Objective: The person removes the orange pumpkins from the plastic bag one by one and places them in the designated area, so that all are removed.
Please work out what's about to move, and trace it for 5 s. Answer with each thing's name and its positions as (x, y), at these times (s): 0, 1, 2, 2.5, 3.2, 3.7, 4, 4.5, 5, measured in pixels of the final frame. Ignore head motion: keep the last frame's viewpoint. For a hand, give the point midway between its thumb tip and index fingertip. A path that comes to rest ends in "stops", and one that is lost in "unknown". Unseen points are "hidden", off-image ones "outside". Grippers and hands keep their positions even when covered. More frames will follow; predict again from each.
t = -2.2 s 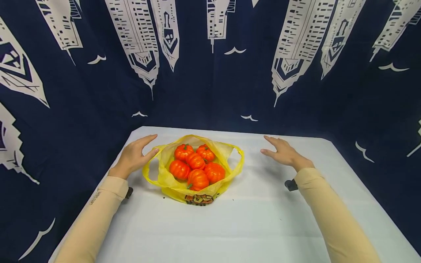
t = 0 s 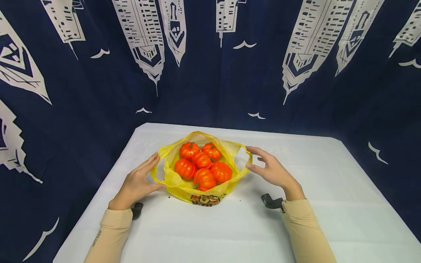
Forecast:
right hand: (251, 156) (236, 165) (230, 167) stops

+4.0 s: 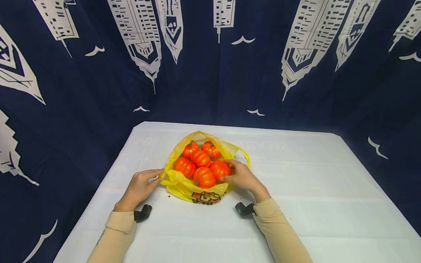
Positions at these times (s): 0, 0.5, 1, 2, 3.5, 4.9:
small orange pumpkin: (220, 170) (220, 171) (222, 168) (230, 159) (256, 147) (278, 145)
right hand: (227, 170) (227, 170) (228, 167) (237, 159) (263, 146) (286, 142)

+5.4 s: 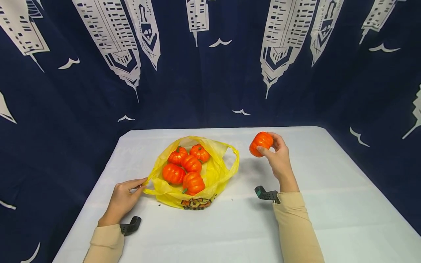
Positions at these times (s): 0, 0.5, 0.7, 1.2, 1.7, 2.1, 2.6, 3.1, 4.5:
small orange pumpkin: (261, 144) (258, 144) (256, 145) (254, 147) (249, 148) (249, 151) stops
right hand: (266, 139) (263, 141) (261, 141) (257, 142) (252, 144) (251, 147) (250, 147) (246, 141) (197, 174)

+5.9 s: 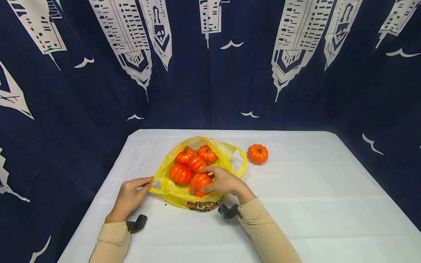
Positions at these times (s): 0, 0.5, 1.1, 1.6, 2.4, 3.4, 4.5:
small orange pumpkin: (201, 185) (204, 177) (221, 155) (239, 145) (264, 139) (286, 143) (281, 155)
right hand: (205, 182) (209, 171) (229, 151) (249, 142) (276, 136) (297, 143) (292, 155)

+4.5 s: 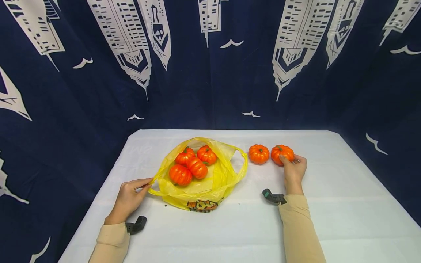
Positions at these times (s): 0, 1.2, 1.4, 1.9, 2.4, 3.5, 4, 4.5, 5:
right hand: (293, 155) (299, 142) (293, 137) (264, 137) (220, 151) (205, 161) (203, 166) stops

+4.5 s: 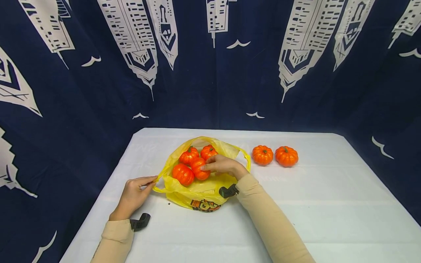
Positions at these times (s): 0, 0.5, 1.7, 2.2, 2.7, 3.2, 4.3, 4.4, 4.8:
small orange pumpkin: (201, 169) (202, 170) (210, 162) (219, 158) (228, 155) (240, 151) (264, 141) (268, 141) (280, 140)
right hand: (208, 166) (208, 167) (215, 159) (225, 155) (235, 154) (248, 150) (273, 142) (276, 141) (287, 139)

